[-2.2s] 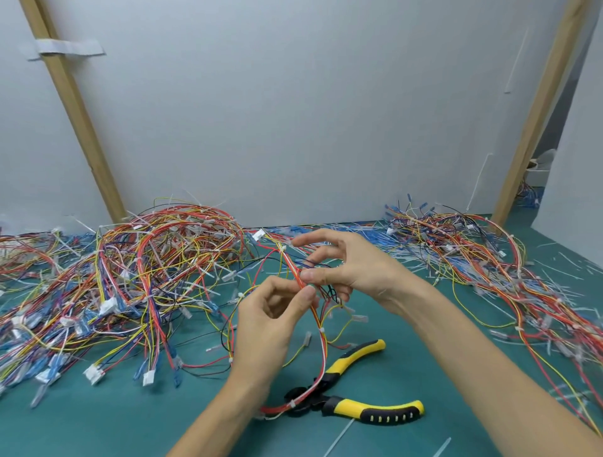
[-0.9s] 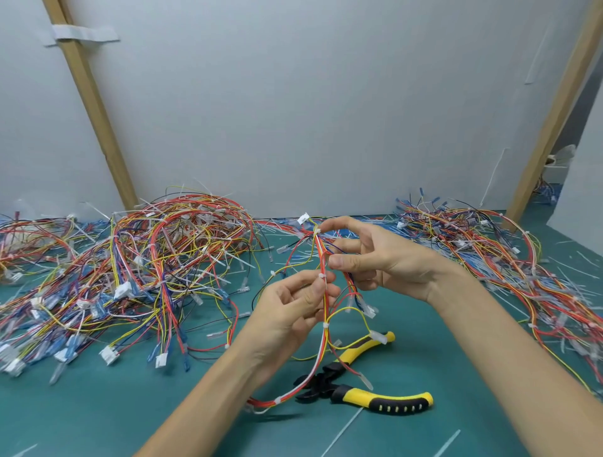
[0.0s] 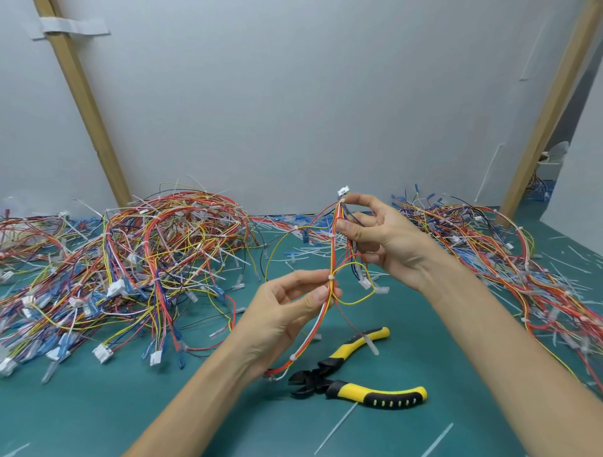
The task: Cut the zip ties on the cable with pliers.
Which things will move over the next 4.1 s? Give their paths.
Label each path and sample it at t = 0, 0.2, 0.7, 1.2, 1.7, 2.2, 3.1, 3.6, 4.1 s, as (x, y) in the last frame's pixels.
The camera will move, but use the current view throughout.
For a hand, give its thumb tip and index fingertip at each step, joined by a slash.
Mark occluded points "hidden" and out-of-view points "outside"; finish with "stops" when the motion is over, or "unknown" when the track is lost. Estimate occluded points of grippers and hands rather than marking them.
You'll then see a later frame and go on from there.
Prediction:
red and yellow wire harness: (331, 281) (330, 280) (363, 244) (379, 249) (396, 260) (396, 257) hidden hidden (505, 291)
left hand: (327, 295)/(334, 277) (324, 292)/(335, 274) (325, 299)/(334, 279) (336, 288)/(355, 282) (325, 283)/(362, 300) (346, 297)/(368, 275) unknown
right hand: (336, 225)/(337, 200) (333, 225)/(336, 201) (400, 183)/(407, 166) (417, 180)/(425, 164) (460, 186)/(469, 177) (449, 203)/(448, 183) unknown

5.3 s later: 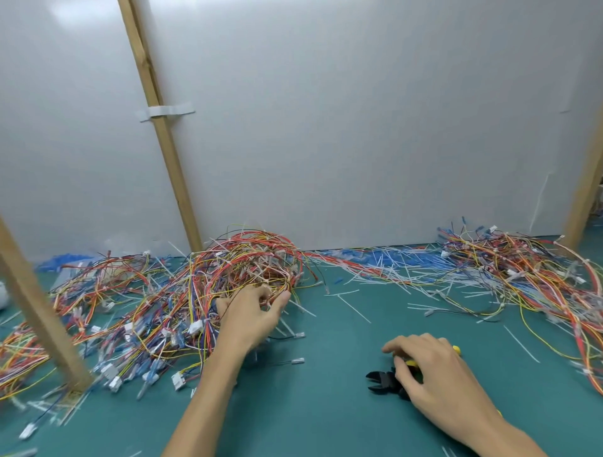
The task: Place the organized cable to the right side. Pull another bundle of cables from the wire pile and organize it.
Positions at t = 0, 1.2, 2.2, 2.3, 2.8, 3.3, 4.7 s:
multicolored wire harness with zip ties: hidden hidden (269, 255) (269, 266) (289, 269) (300, 238) (361, 310)
yellow and black cutting pliers: (415, 377) (401, 380) stops
large tangled pile of wires: (212, 297) (232, 309) (237, 303) (233, 302) (237, 307) (237, 312) (237, 312)
left hand: (283, 290)/(272, 310) (298, 360)/(275, 301) (226, 310)/(212, 257) (208, 320)/(204, 259) (278, 319)/(292, 276) (346, 358)/(359, 322) (315, 321)/(301, 353)
right hand: (392, 359)/(382, 358) (306, 311)/(298, 293) (299, 237)/(307, 234) (298, 257)/(306, 255) (319, 262)/(308, 247) (325, 213)/(326, 219) (354, 253)/(347, 263)

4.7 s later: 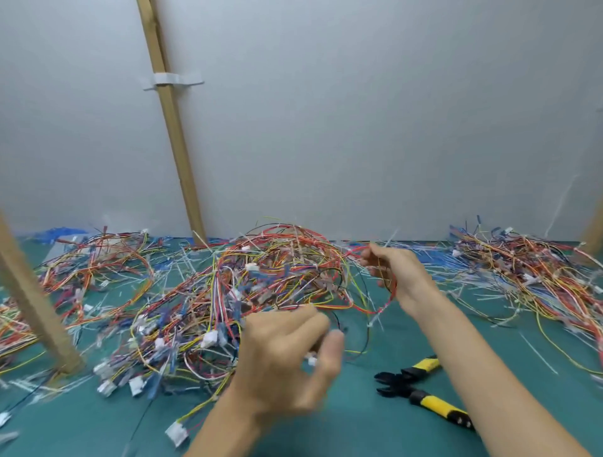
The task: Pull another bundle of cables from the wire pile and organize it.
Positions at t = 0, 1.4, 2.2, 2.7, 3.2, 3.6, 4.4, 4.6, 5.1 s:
multicolored wire harness with zip ties: (372, 306) (343, 285) (411, 272) (389, 308) (381, 308) (375, 309) (379, 314) stops
large tangled pile of wires: (240, 302) (251, 313) (280, 305) (240, 282) stops
left hand: (333, 318)/(314, 352) (262, 279)/(248, 275) (329, 321)/(336, 289) (283, 303)/(285, 299) (283, 287)/(291, 265) (278, 288)/(271, 266) (266, 283)/(267, 289) (263, 293)/(271, 286) (269, 300)/(267, 287)
right hand: (368, 246)/(360, 256) (322, 224)/(323, 230) (376, 195)/(381, 193) (366, 227)/(358, 234) (352, 241)/(345, 236) (342, 253)/(338, 242) (338, 253)/(334, 247) stops

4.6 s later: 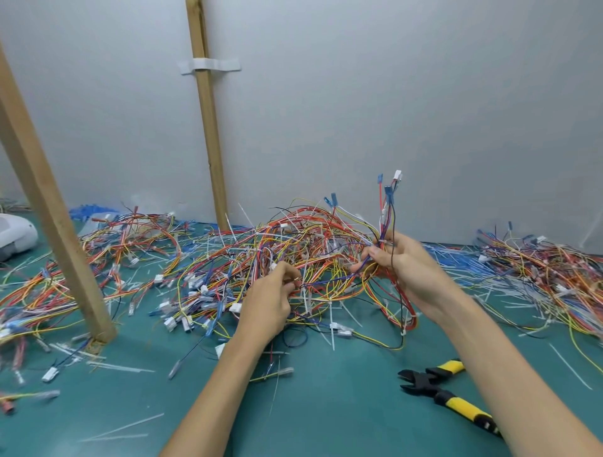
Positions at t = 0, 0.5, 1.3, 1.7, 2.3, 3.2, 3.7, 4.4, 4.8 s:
multicolored wire harness with zip ties: (407, 311) (409, 311) (413, 310) (431, 297) (459, 303) (508, 314) (448, 384) (454, 406) (454, 406)
left hand: (289, 282)/(296, 276) (294, 289)/(293, 276) (296, 281)/(287, 287) (285, 278)/(287, 275) unknown
right hand: (368, 247)/(364, 241) (368, 251)/(363, 244) (375, 248)/(370, 242) (403, 223)/(407, 214) unknown

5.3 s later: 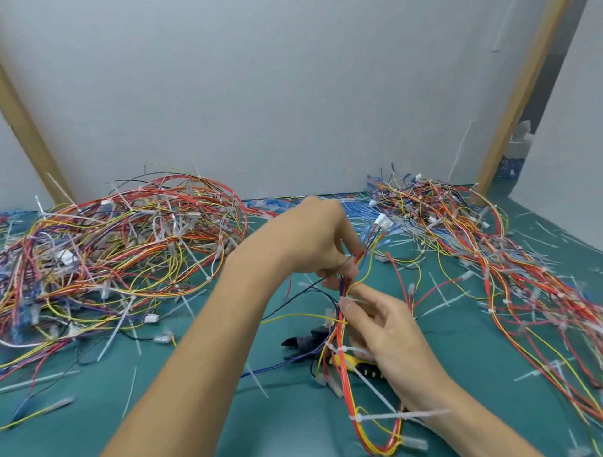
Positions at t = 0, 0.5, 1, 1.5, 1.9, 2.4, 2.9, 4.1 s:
multicolored wire harness with zip ties: (342, 363) (349, 369) (349, 367) (344, 372) (358, 354) (377, 338) (385, 336) (334, 355)
left hand: (353, 269)/(357, 260) (341, 250)/(336, 247) (330, 190)/(329, 192) (313, 195)/(304, 211) (290, 220)/(296, 220) (328, 241)/(323, 250) (326, 221)/(311, 229) (369, 287)/(360, 264)
right hand: (339, 300)/(332, 304) (331, 301)/(314, 297) (338, 304)/(320, 298) (340, 299)/(317, 298) (353, 289)/(355, 301) (384, 271)/(379, 270) (394, 267)/(392, 264) (366, 285)/(367, 298)

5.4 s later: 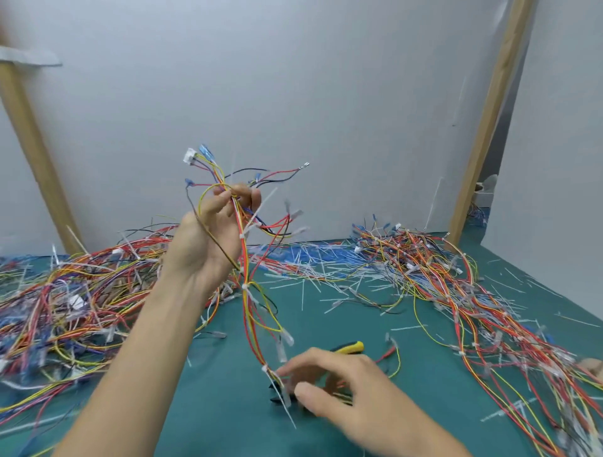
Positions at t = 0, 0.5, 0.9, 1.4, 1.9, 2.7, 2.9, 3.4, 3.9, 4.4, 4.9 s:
multicolored wire harness with zip ties: hidden (269, 332) (297, 364) (333, 382) (325, 381) (296, 401) (298, 399) (316, 397) (322, 398) (321, 393) (333, 388)
right hand: (298, 380)/(282, 374) (365, 303)/(337, 312) (346, 314)/(334, 327) (325, 310)/(345, 326) (341, 324)/(364, 332) (211, 338)/(222, 337) (222, 343)/(227, 344) (242, 336)/(247, 338) (250, 325)/(250, 325) (255, 327)/(257, 327) (262, 326)/(266, 325)

